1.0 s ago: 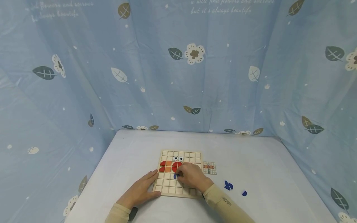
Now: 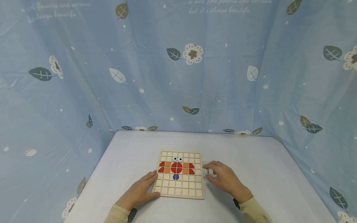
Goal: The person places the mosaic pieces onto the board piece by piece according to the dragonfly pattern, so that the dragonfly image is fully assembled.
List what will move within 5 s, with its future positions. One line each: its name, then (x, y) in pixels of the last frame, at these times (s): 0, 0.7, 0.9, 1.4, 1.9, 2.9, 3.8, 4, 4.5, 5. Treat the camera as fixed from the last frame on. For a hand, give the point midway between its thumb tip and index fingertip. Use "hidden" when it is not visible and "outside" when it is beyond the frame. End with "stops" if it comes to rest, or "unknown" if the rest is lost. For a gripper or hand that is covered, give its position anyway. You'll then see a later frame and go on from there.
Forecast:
blue semicircle mosaic piece: (225, 183) (225, 183) (226, 183) (226, 183) (225, 184) (225, 183) (203, 174) (195, 174) (177, 178) (174, 183)
right hand: (203, 174) (226, 186) (226, 187) (226, 187) (225, 187) (226, 187) (203, 177) (194, 177) (175, 180) (171, 187)

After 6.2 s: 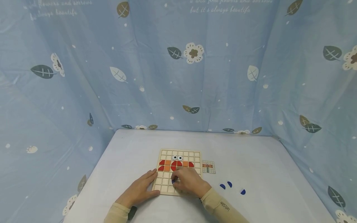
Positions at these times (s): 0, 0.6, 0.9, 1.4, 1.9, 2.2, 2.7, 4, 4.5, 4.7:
blue semicircle mosaic piece: (230, 184) (230, 184) (230, 184) (230, 184) (230, 184) (230, 184) (230, 184) (214, 178) (196, 177) (190, 177)
right hand: (171, 184) (171, 185) (174, 183) (202, 177) (224, 181) (227, 186) (230, 189) (212, 181) (194, 181) (187, 181)

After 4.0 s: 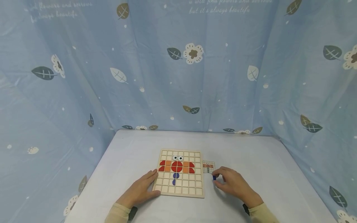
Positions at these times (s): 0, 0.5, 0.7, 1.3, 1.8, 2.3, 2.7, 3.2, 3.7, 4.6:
blue semicircle mosaic piece: (214, 178) (196, 177) (190, 178) (179, 180) stops
right hand: (213, 181) (194, 181) (188, 181) (176, 183) (174, 184) (174, 184) (174, 184) (180, 180) (209, 179) (220, 191)

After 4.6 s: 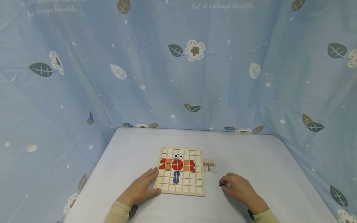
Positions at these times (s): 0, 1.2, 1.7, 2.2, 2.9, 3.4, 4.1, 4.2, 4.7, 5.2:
blue semicircle mosaic piece: (221, 184) (221, 185) (210, 180) (187, 182) (174, 187) stops
right hand: (221, 190) (220, 189) (209, 184) (186, 185) (172, 189) (173, 189) (173, 189) (173, 189) (189, 183) (221, 181)

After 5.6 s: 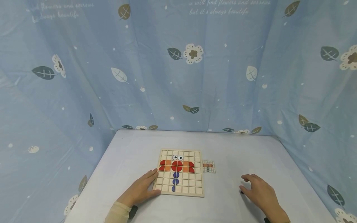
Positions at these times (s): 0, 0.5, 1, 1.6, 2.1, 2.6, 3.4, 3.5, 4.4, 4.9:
blue semicircle mosaic piece: (242, 192) (243, 192) (242, 191) (240, 191) (239, 191) (234, 186) (207, 180) (204, 180) (180, 187) (178, 188)
right hand: (241, 186) (247, 192) (245, 196) (238, 196) (239, 197) (234, 192) (206, 184) (202, 184) (177, 190) (175, 192)

